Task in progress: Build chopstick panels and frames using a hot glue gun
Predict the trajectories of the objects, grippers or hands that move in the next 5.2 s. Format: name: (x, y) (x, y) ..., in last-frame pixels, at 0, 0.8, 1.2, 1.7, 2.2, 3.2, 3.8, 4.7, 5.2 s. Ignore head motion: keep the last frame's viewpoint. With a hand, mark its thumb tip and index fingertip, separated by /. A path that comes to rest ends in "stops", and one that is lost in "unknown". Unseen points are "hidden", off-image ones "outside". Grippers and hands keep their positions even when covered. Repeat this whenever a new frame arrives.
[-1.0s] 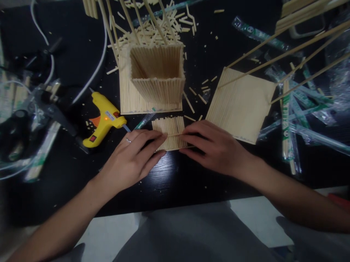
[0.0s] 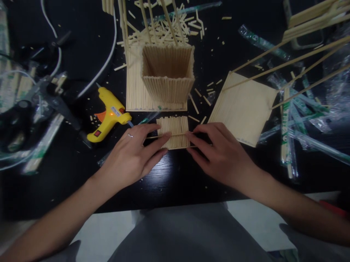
right hand: (192, 146)/(185, 136) (193, 147)/(181, 139) (196, 141)/(182, 141) (196, 138)/(183, 141) (195, 139)/(184, 138) (191, 145)/(183, 139) stops

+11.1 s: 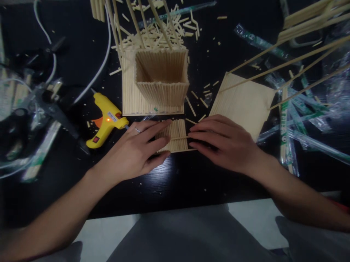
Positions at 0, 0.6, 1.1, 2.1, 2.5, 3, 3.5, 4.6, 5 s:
thin wooden chopstick: (177, 138) (176, 140) (177, 141) (173, 136) (170, 135) (163, 125) (168, 127) (172, 131) (172, 131)
left hand: (166, 153)/(168, 143) (165, 153)/(168, 142) (166, 152)/(168, 142) (156, 140)/(151, 140) (154, 143)/(152, 142) (151, 138)/(148, 139) (152, 137)/(149, 135) (161, 157)/(159, 155) (154, 155)/(155, 156)
right hand: (193, 144)/(186, 139) (200, 128)/(196, 132) (253, 110)/(235, 126) (191, 150)/(192, 149) (190, 150)/(193, 150) (189, 159)/(192, 152) (189, 154)/(194, 151) (194, 149)/(195, 152) (197, 145)/(195, 144)

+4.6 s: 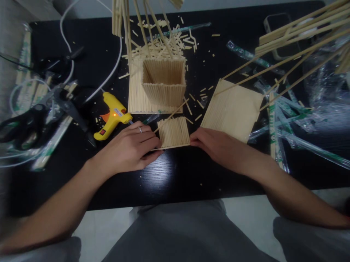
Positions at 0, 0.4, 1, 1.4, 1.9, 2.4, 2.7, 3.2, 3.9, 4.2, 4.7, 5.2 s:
small panel of short chopsticks: (173, 132) (174, 130) (175, 130) (175, 132) (176, 129) (177, 126) (177, 128) (181, 152) (173, 165) (168, 147) (168, 135) (167, 136)
thin wooden chopstick: (167, 119) (167, 119) (167, 119) (167, 119) (167, 119) (167, 119) (174, 126) (173, 160) stops
wooden chopstick with glue: (175, 147) (176, 143) (175, 135) (177, 131) (180, 128) (182, 122) (182, 126) (184, 157) (185, 182) (184, 157) (186, 137) (185, 136)
left hand: (161, 150)/(159, 149) (154, 147)/(156, 148) (146, 138)/(146, 135) (146, 134)/(146, 130) (148, 137)/(149, 132) (156, 139)/(157, 131) (152, 135)/(157, 131) (160, 134)/(166, 134) (163, 141)/(173, 140) (165, 151)/(167, 134) (165, 146)/(165, 125) (164, 139)/(163, 126)
right hand: (192, 144)/(192, 148) (193, 139)/(192, 139) (201, 135)/(201, 135) (201, 133)/(201, 132) (209, 118)/(208, 121) (218, 110)/(215, 117) (221, 110)/(217, 117) (225, 122)/(219, 130) (212, 135)/(206, 144) (199, 128)/(193, 132) (186, 147)/(185, 136) (183, 146)/(185, 137)

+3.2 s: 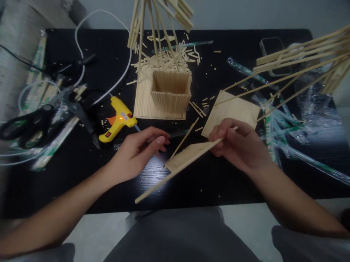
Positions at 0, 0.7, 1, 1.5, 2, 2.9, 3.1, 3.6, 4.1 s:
small panel of short chopsticks: (186, 157) (178, 170) (173, 153) (172, 142) (171, 143) (170, 145) stops
wooden chopstick with glue: (189, 162) (190, 187) (187, 163) (189, 143) stops
left hand: (165, 139)/(170, 139) (168, 146)/(176, 145) (170, 155)/(171, 140) (169, 151)/(169, 131) (168, 145)/(167, 132) (173, 145)/(172, 139) stops
right hand: (227, 132)/(221, 138) (215, 142)/(209, 151) (202, 136)/(197, 139) (189, 153)/(188, 142) (187, 152)/(188, 144) (187, 152)/(185, 143) (187, 153)/(186, 145) stops

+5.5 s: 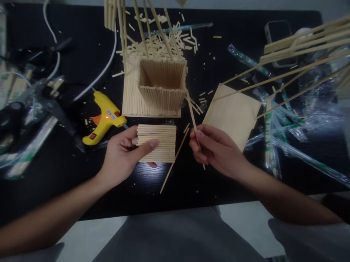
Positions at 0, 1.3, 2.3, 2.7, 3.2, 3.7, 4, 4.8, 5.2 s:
wooden chopstick with glue: (195, 129) (198, 123) (198, 127) (191, 131) (188, 131) (198, 129) (193, 132) (190, 135) (187, 134)
right hand: (195, 132)/(193, 138) (199, 136)/(185, 128) (197, 131)/(192, 144) (193, 140)/(179, 137) (191, 138)/(183, 144) (197, 130)/(203, 156) (194, 133)/(193, 150) (191, 144)/(181, 144) (190, 138)/(185, 150)

